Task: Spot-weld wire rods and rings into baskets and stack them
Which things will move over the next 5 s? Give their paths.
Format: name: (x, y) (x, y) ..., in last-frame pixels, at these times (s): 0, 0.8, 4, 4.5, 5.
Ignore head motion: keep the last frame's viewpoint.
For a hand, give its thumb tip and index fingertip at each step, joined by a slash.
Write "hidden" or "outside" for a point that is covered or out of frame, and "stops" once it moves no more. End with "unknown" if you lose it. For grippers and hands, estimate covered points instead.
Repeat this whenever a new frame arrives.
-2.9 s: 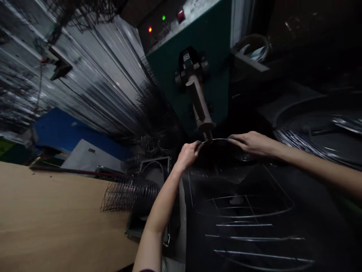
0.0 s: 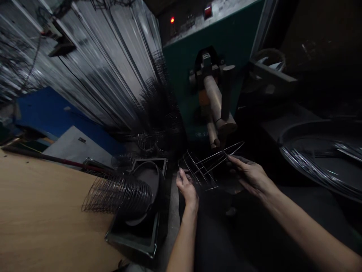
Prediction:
short wire rod: (226, 154) (231, 155) (240, 158) (229, 154) (226, 153)
right hand: (225, 155)/(229, 156) (230, 156)/(232, 157) (238, 160)/(240, 162) (228, 157)/(230, 158) (225, 155)/(229, 155)

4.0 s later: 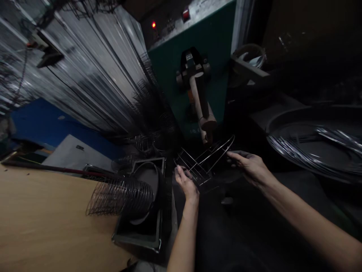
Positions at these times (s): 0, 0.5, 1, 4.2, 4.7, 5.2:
round wire basket: (196, 165) (197, 164) (198, 165) (75, 207) (101, 197) (101, 197)
round wire basket: hidden hidden hidden hidden (196, 194) (241, 198)
short wire rod: (227, 151) (216, 148) (214, 147) hidden hidden hidden
right hand: (225, 153)/(227, 154) (216, 151)/(218, 151) (213, 149)/(217, 149) unknown

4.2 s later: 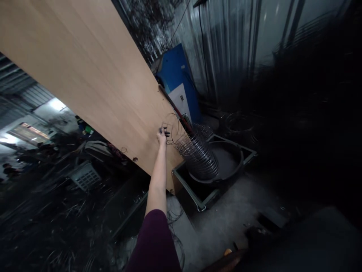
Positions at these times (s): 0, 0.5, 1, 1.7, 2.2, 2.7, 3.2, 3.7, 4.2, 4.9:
round wire basket: (170, 132) (185, 138) stops
left hand: (163, 126)/(169, 128) outside outside unknown

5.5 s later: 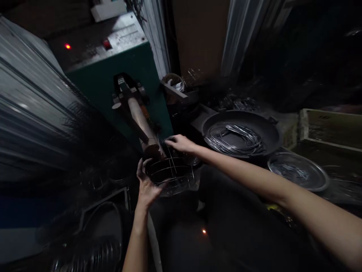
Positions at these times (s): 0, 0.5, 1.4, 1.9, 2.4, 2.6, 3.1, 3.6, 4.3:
round wire basket: (171, 176) (168, 179) (173, 179) (166, 180) (166, 179) (171, 181) (218, 233) (214, 235) (207, 236)
curved wire handle: (169, 153) (166, 167) (158, 163) hidden hidden hidden (196, 158) (178, 171) (180, 181)
curved wire handle: hidden (213, 141) (167, 150) (162, 160) (167, 158) (168, 148) (200, 172) (183, 174) (179, 191)
left hand: (165, 178)/(149, 163) (158, 225)/(136, 222) (161, 180)/(151, 175) (155, 181)/(137, 174) (153, 177)/(134, 169) (158, 182)/(142, 171) (179, 225)/(159, 194) (194, 189)/(179, 186) (182, 196)/(185, 200)
right hand: (168, 141)/(168, 142) (208, 141)/(211, 140) (163, 150)/(165, 150) (153, 154)/(163, 151) (153, 152)/(158, 150) (158, 141)/(161, 141) (221, 177)/(214, 173) (180, 165)/(172, 162) (188, 190)/(177, 184)

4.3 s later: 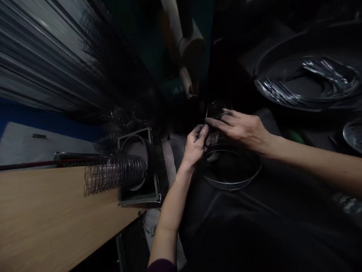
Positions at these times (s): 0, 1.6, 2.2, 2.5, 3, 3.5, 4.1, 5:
round wire basket: (231, 165) (222, 154) (205, 108) (199, 105) (202, 107) (196, 112) (194, 112) (231, 123)
curved wire handle: (206, 123) (211, 118) hidden hidden hidden hidden hidden (227, 105)
curved wire handle: (209, 125) (224, 107) (201, 82) (196, 83) (207, 78) (197, 92) (199, 85) (248, 102)
left hand: (214, 127)/(214, 134) (215, 155)/(202, 133) (200, 119)/(182, 102) (196, 114)/(177, 96) (193, 112)/(175, 93) (186, 112)/(166, 100) (183, 111)/(165, 94) (205, 127)/(207, 139)
right hand: (220, 126)/(208, 119) (214, 124)/(219, 123) (192, 82)/(200, 81) (192, 82)/(197, 77) (195, 65)/(203, 71) (187, 77)/(197, 75) (186, 65)/(195, 66) (302, 87)/(276, 67)

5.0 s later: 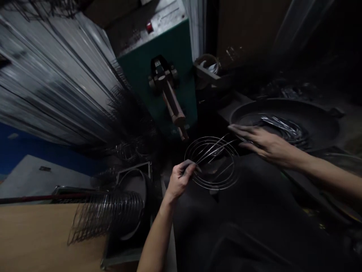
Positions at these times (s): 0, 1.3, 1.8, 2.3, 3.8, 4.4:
round wire basket: (212, 162) (251, 239) (250, 236) (255, 239) (231, 208) (228, 207)
curved wire handle: (212, 147) (213, 164) (210, 159) (212, 161) (189, 139) (187, 139)
curved wire handle: (218, 150) (214, 164) (211, 159) (213, 161) (191, 139) (188, 139)
left hand: (193, 165)/(197, 174) (198, 174)/(198, 170) (197, 168)/(197, 164) (201, 168)/(202, 164) (180, 146)/(182, 142) (178, 147)/(179, 145)
right hand: (244, 143)/(230, 131) (229, 165)/(227, 165) (221, 160)/(219, 158) (229, 165)/(220, 158) (208, 139)/(194, 136) (201, 139)/(193, 137)

